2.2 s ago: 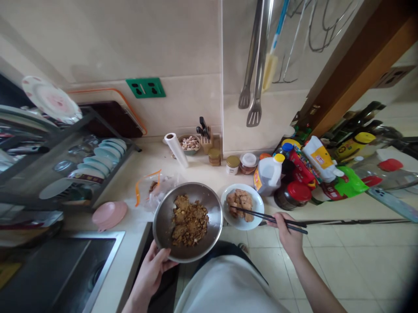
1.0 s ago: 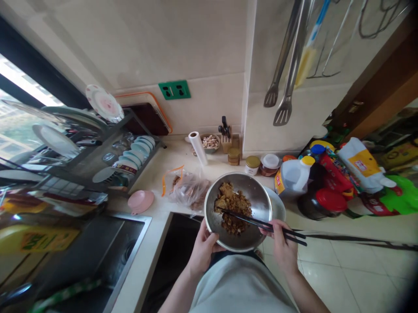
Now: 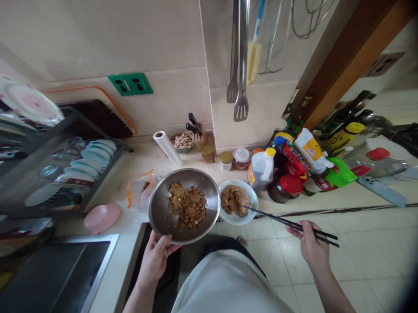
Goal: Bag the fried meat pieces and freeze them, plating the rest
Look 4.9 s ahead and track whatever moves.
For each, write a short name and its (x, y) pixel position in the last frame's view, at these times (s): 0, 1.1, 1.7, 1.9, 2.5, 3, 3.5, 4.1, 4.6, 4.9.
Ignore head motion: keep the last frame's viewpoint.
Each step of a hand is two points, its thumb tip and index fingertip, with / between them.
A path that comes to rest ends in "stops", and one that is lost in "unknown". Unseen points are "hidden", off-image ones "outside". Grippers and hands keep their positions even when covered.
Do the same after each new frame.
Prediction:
stainless steel bowl: (184, 206) (197, 204) (204, 205) (204, 205) (212, 208) (212, 208) (181, 211) (198, 207) (210, 208) (205, 206)
pair of black chopsticks: (291, 224) (300, 223) (253, 206) (257, 208) (230, 210) (247, 207) (275, 217) (267, 218) (252, 211) (257, 211)
small fried crumbs: (192, 211) (202, 209) (208, 211) (208, 211) (212, 213) (211, 214) (186, 215) (201, 213) (211, 215) (206, 215)
fried meat piece: hidden hidden hidden hidden (194, 203) (204, 191) (235, 193) hidden hidden hidden
fried meat piece: hidden hidden hidden hidden hidden hidden hidden (204, 196) (212, 198) (216, 197)
left hand: (174, 233)/(167, 231) (184, 229)/(179, 224) (190, 232)/(184, 222) (190, 232)/(185, 223) (196, 233)/(189, 217) (195, 234)/(188, 215) (169, 237)/(162, 232) (181, 235)/(176, 225) (191, 236)/(187, 224) (189, 232)/(184, 224)
right hand: (303, 221)/(300, 225) (305, 218)/(302, 219) (263, 205)/(260, 206) (266, 205)/(263, 205) (235, 213)/(230, 212) (260, 205)/(255, 207) (280, 215)/(276, 215) (274, 216)/(270, 215) (261, 210)/(257, 210) (272, 210)/(266, 212)

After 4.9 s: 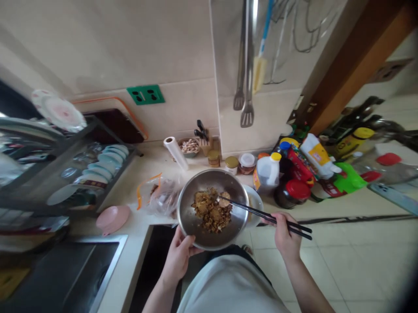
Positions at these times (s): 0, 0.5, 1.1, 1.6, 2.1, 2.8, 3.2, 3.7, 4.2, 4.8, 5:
stainless steel bowl: (213, 209) (195, 205) (198, 204) (216, 204) (217, 205) (201, 225) (147, 281) (100, 254) (113, 232) (117, 227) (114, 227)
pair of black chopsticks: (265, 216) (301, 232) (300, 236) (268, 219) (255, 214) (255, 200) (186, 173) (149, 174) (140, 209) (137, 210) (152, 202)
small fried crumbs: (214, 217) (204, 211) (207, 210) (217, 211) (218, 213) (201, 233) (154, 278) (105, 259) (114, 239) (116, 238) (117, 236)
fried meat piece: (223, 200) (258, 208) (253, 208) hidden hidden hidden hidden hidden hidden hidden hidden
fried meat piece: hidden hidden hidden hidden (216, 207) (206, 212) (143, 196) (123, 198) hidden hidden hidden
fried meat piece: hidden hidden hidden hidden hidden hidden hidden hidden (101, 239) (93, 233) (105, 222)
left hand: (198, 233)/(192, 225) (186, 231)/(178, 228) (190, 228)/(182, 225) (199, 228)/(194, 218) (201, 228)/(196, 220) (180, 259)/(175, 237) outside (66, 304)/(69, 287) (77, 273)/(88, 253) (84, 263)/(93, 247) (85, 261)/(91, 248)
right hand: (280, 214)/(274, 217) (315, 231)/(309, 235) (315, 237)/(309, 240) (271, 213)/(269, 215) (266, 209)/(263, 211) (264, 191)/(264, 195) (189, 162)/(196, 165) (140, 169)/(153, 168) (137, 201)/(147, 203) (136, 202)/(146, 206) (154, 192)/(160, 195)

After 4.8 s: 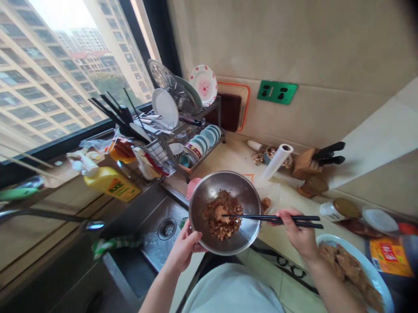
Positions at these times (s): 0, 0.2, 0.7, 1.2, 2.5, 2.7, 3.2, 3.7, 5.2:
stainless steel bowl: (225, 212) (221, 210) (205, 202) (232, 199) (308, 258) (309, 260) (319, 261) (365, 262) (371, 249)
pair of black chopsticks: (272, 219) (293, 221) (332, 218) (403, 257) outside outside outside outside outside
small fried crumbs: (224, 223) (223, 221) (212, 212) (237, 208) (317, 274) (319, 278) (327, 279) (366, 268) (374, 257)
fried meat piece: (220, 212) (230, 207) (270, 207) hidden hidden hidden hidden hidden hidden
fried meat piece: hidden hidden hidden (230, 188) (399, 296) (379, 287) (378, 288) hidden hidden
left hand: (204, 233)/(200, 217) (204, 231)/(198, 216) (192, 227)/(184, 218) (217, 223)/(209, 206) (306, 293)/(281, 261) (306, 295)/(282, 267) (318, 294)/(292, 269) (357, 292)/(318, 244) (357, 276)/(323, 233)
right hand: (282, 214)/(277, 218) (311, 217)/(304, 219) (328, 207)/(322, 213) outside/(397, 247) outside outside outside outside outside

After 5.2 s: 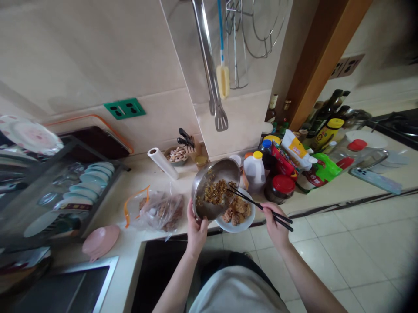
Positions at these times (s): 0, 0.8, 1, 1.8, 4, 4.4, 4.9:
stainless steel bowl: (216, 189) (213, 187) (214, 187) (205, 186) (124, 203) (129, 203) (130, 203)
pair of black chopsticks: (261, 207) (261, 214) (267, 218) (267, 219) (169, 200) (168, 203) (171, 200)
small fried crumbs: (218, 192) (215, 193) (214, 192) (211, 194) (98, 222) (96, 224) (114, 223)
left hand: (207, 214)/(190, 200) (206, 211)/(188, 198) (207, 211)/(190, 198) (199, 211)/(183, 201) (117, 237)/(91, 233) (123, 236)/(97, 229) (125, 235)/(100, 229)
right hand: (266, 210)/(261, 208) (265, 214)/(261, 214) (272, 219)/(268, 218) (272, 217)/(267, 218) (172, 199)/(172, 199) (171, 200)/(172, 201) (175, 196)/(176, 197)

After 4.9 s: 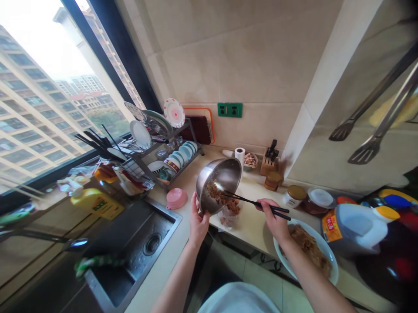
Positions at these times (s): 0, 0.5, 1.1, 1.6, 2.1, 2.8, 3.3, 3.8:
stainless steel bowl: (218, 185) (219, 185) (209, 182) (196, 172) (198, 170) (203, 174) (203, 177) (199, 175)
pair of black chopsticks: (256, 203) (260, 211) (234, 180) (215, 181) (209, 170) (220, 180) (224, 182) (218, 198)
small fried crumbs: (221, 198) (232, 207) (232, 207) hidden hidden hidden hidden hidden
left hand: (210, 209)/(195, 193) (211, 208)/(197, 192) (203, 207)/(192, 194) (188, 193)/(182, 183) (188, 190)/(176, 177) (195, 196)/(180, 182) (194, 198)/(180, 185) (194, 196)/(177, 184)
right hand: (264, 202)/(259, 203) (266, 208)/(260, 210) (241, 181)/(237, 179) (212, 180)/(210, 180) (212, 173)/(209, 172) (221, 183)/(217, 183) (226, 186)/(222, 187) (217, 201)/(211, 200)

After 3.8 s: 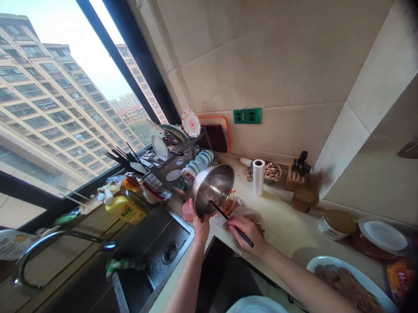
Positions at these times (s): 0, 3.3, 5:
clear plastic bag of meat: (248, 226) (254, 231) (270, 241)
left hand: (207, 213)/(189, 200) (218, 250)/(217, 236) (263, 235)/(265, 224)
right hand: (230, 226)/(223, 225) (264, 224)/(267, 233) (268, 230)/(269, 226)

